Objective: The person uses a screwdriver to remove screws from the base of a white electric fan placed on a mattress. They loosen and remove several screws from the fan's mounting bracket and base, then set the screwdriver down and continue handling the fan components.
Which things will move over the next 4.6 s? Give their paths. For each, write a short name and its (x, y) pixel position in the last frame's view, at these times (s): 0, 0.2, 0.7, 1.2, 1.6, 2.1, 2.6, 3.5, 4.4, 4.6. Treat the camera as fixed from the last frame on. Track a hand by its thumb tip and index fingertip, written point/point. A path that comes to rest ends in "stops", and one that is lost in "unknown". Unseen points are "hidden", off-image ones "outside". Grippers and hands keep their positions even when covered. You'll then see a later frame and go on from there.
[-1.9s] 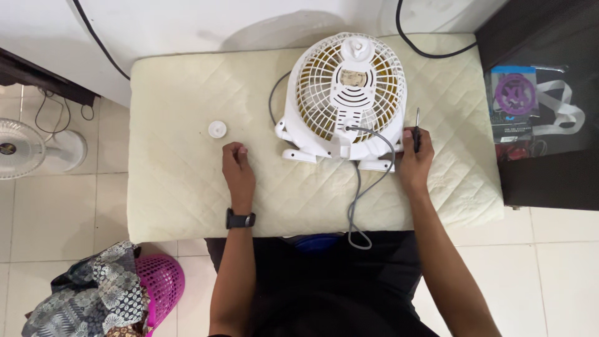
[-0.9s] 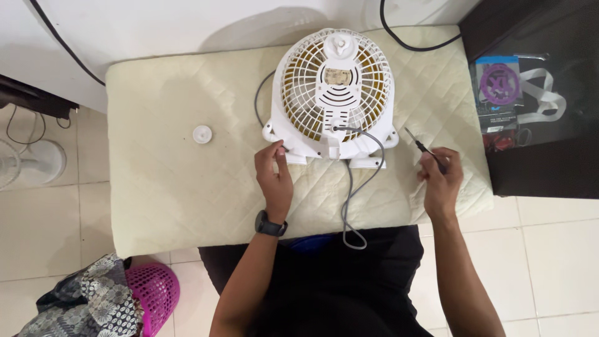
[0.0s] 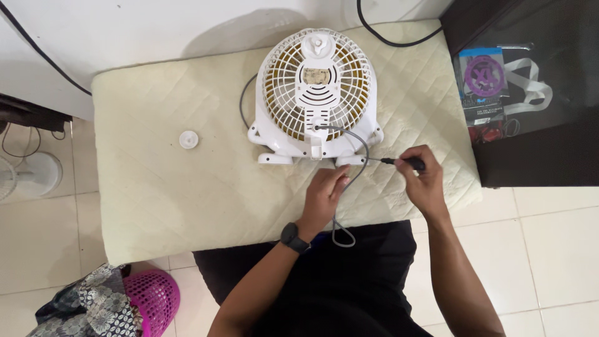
black-handled screwdriver: (397, 162) (416, 179) (393, 177) (389, 174) (412, 147) (395, 131) (391, 131) (408, 148) (393, 121) (390, 122)
left hand: (347, 180)/(348, 168) (367, 180)/(364, 165) (373, 179)/(374, 156) (375, 178)/(371, 156) (361, 177)/(359, 161) (360, 179)/(360, 162) (359, 178)/(359, 163) stops
right hand: (401, 160)/(405, 157) (411, 159)/(411, 156) (377, 177)/(376, 172) (375, 174)/(373, 174) (395, 135)/(394, 137) (381, 129)/(381, 129) (380, 131)/(383, 129) (399, 130)/(400, 124) (391, 117)/(395, 105) (389, 118)/(393, 105)

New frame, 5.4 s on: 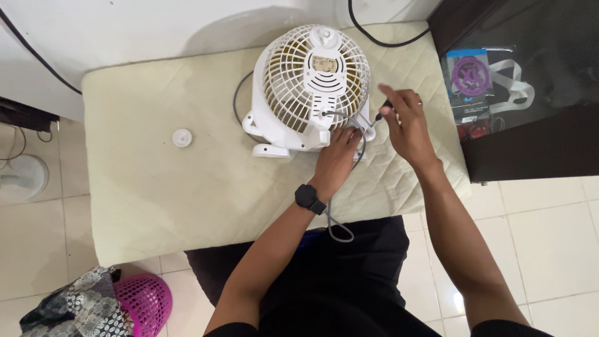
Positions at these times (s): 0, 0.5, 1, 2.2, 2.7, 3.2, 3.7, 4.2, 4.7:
black-handled screwdriver: (382, 112) (387, 113) (388, 114) (394, 114) (394, 111) (395, 111) (392, 112) (392, 113) (382, 122)
grey power cord: (356, 165) (356, 165) (356, 165) (270, 169) (234, 142) (238, 125) (226, 151) (218, 175) (211, 164)
left hand: (349, 151)/(361, 133) (354, 148)/(370, 126) (353, 151)/(372, 128) (266, 181)/(271, 177) (216, 131)/(220, 128) (236, 130)/(227, 124) (293, 169)/(283, 157) (269, 174)/(264, 169) (256, 161)/(244, 135)
right hand: (379, 108)/(381, 88) (394, 109)/(395, 90) (393, 107)/(395, 91) (399, 97)/(403, 104) (392, 107)/(401, 96) (391, 108)/(401, 99) (388, 108)/(397, 100) (387, 110)/(397, 101) (378, 118)/(383, 110)

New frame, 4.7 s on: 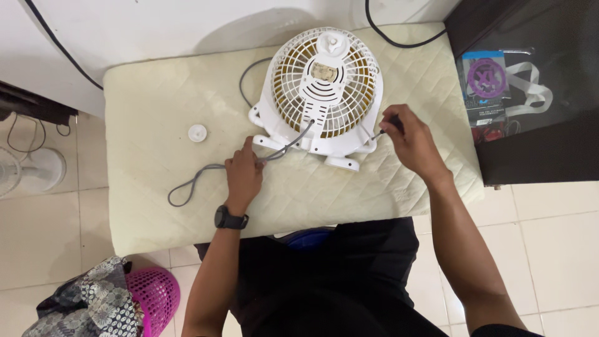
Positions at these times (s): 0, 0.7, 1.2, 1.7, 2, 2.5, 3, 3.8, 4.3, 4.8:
black-handled screwdriver: (387, 128) (396, 115) (390, 119) (382, 122) (383, 128) (385, 124) (386, 124) stops
grey power cord: (217, 167) (240, 183) stops
left hand: (261, 164)/(250, 138) (275, 178)/(279, 155) (379, 157)/(373, 144) (364, 159)/(366, 136) (363, 160)/(364, 139) (368, 142)/(373, 121) (380, 131)/(380, 129) (379, 131)/(381, 128) (374, 134)/(383, 126) (370, 134)/(381, 116)
right hand: (383, 124)/(388, 116) (395, 122)/(394, 102) (392, 125)/(391, 115) (392, 127)/(387, 122) (382, 126)/(398, 127) (381, 126)/(393, 118) (391, 134)/(388, 119) (389, 132)/(389, 124) (385, 130)/(391, 116) (390, 128)/(402, 129)

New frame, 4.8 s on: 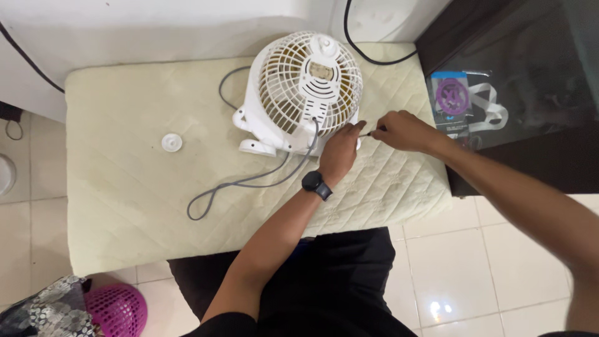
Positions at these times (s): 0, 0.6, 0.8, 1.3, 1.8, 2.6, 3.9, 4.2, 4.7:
black-handled screwdriver: (373, 133) (369, 131) (370, 131) (371, 129) (369, 131) (370, 127) (363, 128) (391, 119) (369, 158)
left hand: (354, 139)/(364, 123) (358, 140)/(364, 135) (354, 141)/(365, 127) (360, 139)/(366, 134) (358, 138)/(365, 129) (356, 138)/(364, 131) (346, 146)/(351, 133) (338, 168)/(337, 156) (341, 172)/(338, 158)
right hand: (373, 134)/(384, 135) (383, 135)/(371, 129) (381, 138)/(370, 135) (370, 126)/(378, 133) (378, 137)/(370, 133) (379, 134)/(368, 129) (365, 125)/(370, 118) (383, 132)/(394, 124) (362, 160)/(367, 156)

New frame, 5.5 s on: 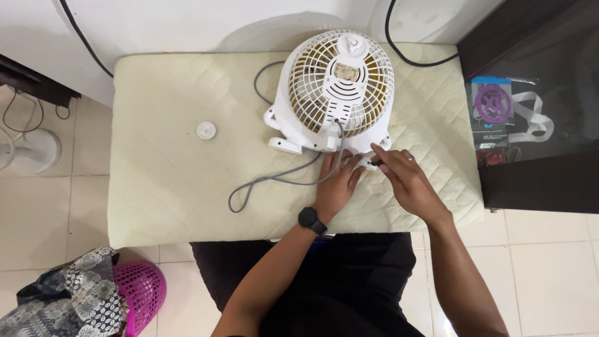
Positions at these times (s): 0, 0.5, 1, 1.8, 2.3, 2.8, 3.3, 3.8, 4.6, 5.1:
left hand: (364, 169)/(361, 154) (381, 170)/(378, 151) (376, 166)/(377, 154) (374, 166)/(373, 154) (371, 166)/(374, 156) (369, 165)/(375, 153) (371, 165)/(376, 151) (370, 165)/(374, 154) (366, 165)/(371, 154) (364, 163)/(370, 154)
right hand: (379, 170)/(371, 149) (382, 162)/(383, 145) (385, 165)/(384, 152) (378, 167)/(383, 151) (381, 169)/(382, 152) (379, 169)/(382, 153) (387, 165)/(388, 151) (383, 167)/(389, 162) (378, 170)/(386, 153) (372, 167)/(381, 156)

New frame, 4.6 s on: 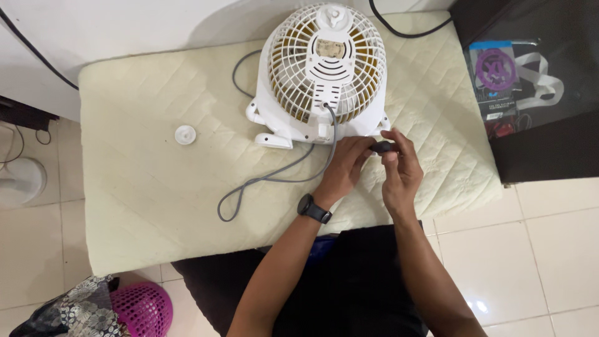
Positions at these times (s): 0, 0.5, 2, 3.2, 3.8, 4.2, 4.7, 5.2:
black-handled screwdriver: (380, 147) (378, 145) (382, 141) (382, 139) (379, 140) (387, 138) stops
right hand: (384, 156)/(391, 136) (378, 153)/(385, 140) (389, 146)/(418, 120) (377, 148)/(391, 128) (384, 141)/(381, 126) (383, 141)/(388, 125) (382, 140)/(389, 122) (397, 139)/(395, 124)

